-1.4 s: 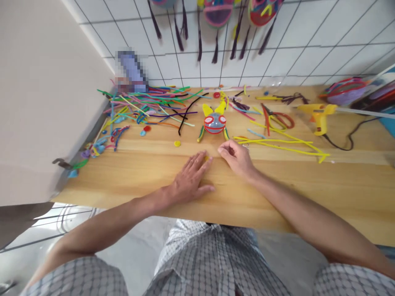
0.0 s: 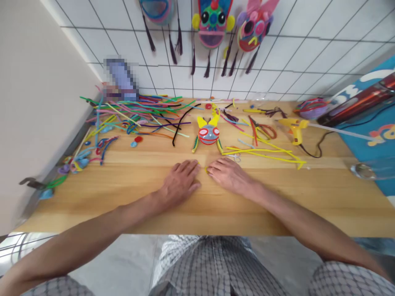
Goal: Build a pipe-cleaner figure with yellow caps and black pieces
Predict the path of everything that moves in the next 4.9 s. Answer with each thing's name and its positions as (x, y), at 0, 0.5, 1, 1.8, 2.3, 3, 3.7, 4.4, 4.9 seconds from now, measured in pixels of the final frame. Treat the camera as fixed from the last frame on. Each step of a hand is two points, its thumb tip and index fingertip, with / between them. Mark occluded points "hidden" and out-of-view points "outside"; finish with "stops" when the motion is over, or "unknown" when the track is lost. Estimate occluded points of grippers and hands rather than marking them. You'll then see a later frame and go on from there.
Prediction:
left hand: (198, 182)/(200, 168) (208, 190)/(210, 170) (208, 192)/(211, 172) (209, 191)/(210, 170) (206, 187)/(209, 180) (204, 183)/(192, 190) (205, 179)/(191, 188) (178, 142)/(173, 142) (172, 142)/(172, 145)
right hand: (209, 172)/(208, 173) (215, 193)/(209, 173) (214, 196)/(210, 170) (226, 178)/(216, 175) (230, 171)/(226, 173) (205, 195)/(199, 202) (207, 197)/(200, 202) (206, 197)/(200, 204) (203, 199)/(198, 205)

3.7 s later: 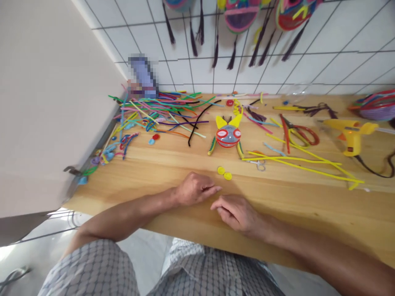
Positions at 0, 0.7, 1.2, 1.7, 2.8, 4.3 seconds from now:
black pipe cleaner: (198, 117) (198, 117) (198, 118) (194, 119) (188, 122) (265, 168)
left hand: (220, 188)/(204, 195) (194, 142)/(189, 141) (188, 142)/(188, 145) (190, 148)/(186, 149) (186, 144)/(182, 146) (246, 251)/(238, 228)
right hand: (220, 207)/(213, 212) (219, 207)/(212, 214) (216, 209)/(210, 214) (217, 209)/(210, 212) (219, 207)/(212, 212) (255, 198)/(240, 197)

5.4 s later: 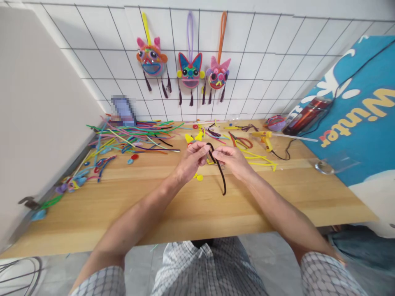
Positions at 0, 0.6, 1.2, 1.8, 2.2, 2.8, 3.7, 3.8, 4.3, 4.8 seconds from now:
black pipe cleaner: (218, 164) (215, 176) (212, 178) (215, 169) (215, 170) (217, 179) (224, 143) (224, 147) (217, 158) (214, 161)
left hand: (213, 145)/(208, 149) (212, 149)/(213, 155) (213, 153)/(210, 157) (223, 167)/(216, 168) (222, 167)/(215, 169) (214, 166)/(219, 156) (215, 153)/(212, 164) (207, 145)/(209, 156) (198, 136)/(202, 145) (204, 140)/(201, 150)
right hand: (211, 153)/(213, 158) (209, 162)/(212, 168) (208, 163)/(212, 169) (216, 152)/(216, 156) (216, 152)/(218, 157) (212, 158)/(216, 162) (220, 149)/(218, 154) (223, 146)/(220, 153) (217, 153)/(217, 158) (215, 157)/(215, 162)

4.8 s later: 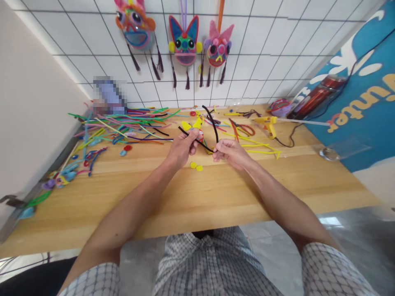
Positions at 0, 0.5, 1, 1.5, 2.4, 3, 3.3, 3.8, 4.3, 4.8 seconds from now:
black pipe cleaner: (214, 150) (213, 149) (219, 142) (208, 143) (199, 139) (196, 139) (196, 139) (209, 147) (208, 144) (209, 147)
left hand: (203, 126)/(200, 138) (206, 133)/(205, 142) (206, 134)/(203, 138) (205, 133)/(203, 141) (200, 127)/(199, 136) (191, 120)/(192, 132) (190, 120)/(191, 130) (207, 134)/(205, 143) (205, 132)/(205, 139) (204, 132)/(204, 139)
right hand: (216, 145)/(216, 151) (215, 145)/(216, 149) (221, 137)/(219, 142) (212, 151)/(213, 155) (207, 154)/(212, 156) (204, 158)/(202, 155) (206, 156)/(202, 154) (207, 147)/(207, 150) (207, 147)/(211, 159) (207, 149)/(207, 158)

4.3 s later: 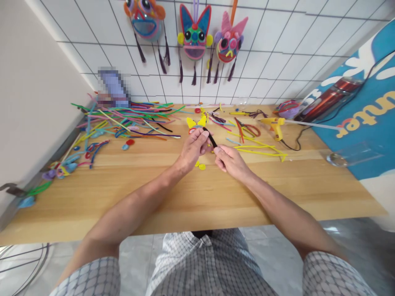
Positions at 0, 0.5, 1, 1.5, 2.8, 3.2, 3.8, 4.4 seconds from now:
black pipe cleaner: (213, 142) (214, 146) (214, 145) hidden (202, 149) (200, 149) (200, 148) (195, 145)
red and yellow scissors: (249, 129) (249, 129) (249, 129) (249, 129) (249, 129) (247, 123) (230, 148) (217, 158)
left hand: (211, 130)/(210, 137) (210, 130)/(209, 137) (207, 129)/(208, 131) (228, 173)/(221, 152) (197, 153)/(199, 158) (195, 152)/(197, 157) (195, 152)/(196, 158) (191, 149)/(193, 153)
right hand: (213, 146)/(215, 158) (212, 148)/(211, 157) (212, 150)/(211, 157) (207, 169)/(210, 174) (246, 127)/(250, 124) (252, 122)/(251, 115) (231, 156)/(228, 147) (233, 151)/(208, 161)

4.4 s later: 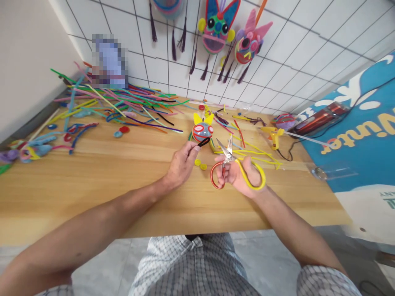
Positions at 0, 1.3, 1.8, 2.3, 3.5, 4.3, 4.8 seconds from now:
black pipe cleaner: (202, 143) (213, 153) (207, 150) (201, 143) (217, 156) (222, 166) (219, 167)
short black pipe cleaner piece: hidden hidden hidden hidden (180, 120) (185, 128) (185, 128)
red and yellow scissors: (230, 160) (225, 161) (255, 133) hidden (248, 131) stops
left hand: (197, 147)/(198, 151) (206, 160)/(205, 163) (202, 156)/(201, 158) (200, 149)/(198, 153) (177, 108)/(180, 116) (229, 161)/(218, 165) (224, 172)/(216, 180)
right hand: (248, 155)/(216, 162) (240, 153)/(216, 164) (251, 128)/(251, 128) (229, 128)/(230, 125) (231, 144)/(231, 142) (231, 150)/(225, 151) (218, 159)/(214, 159)

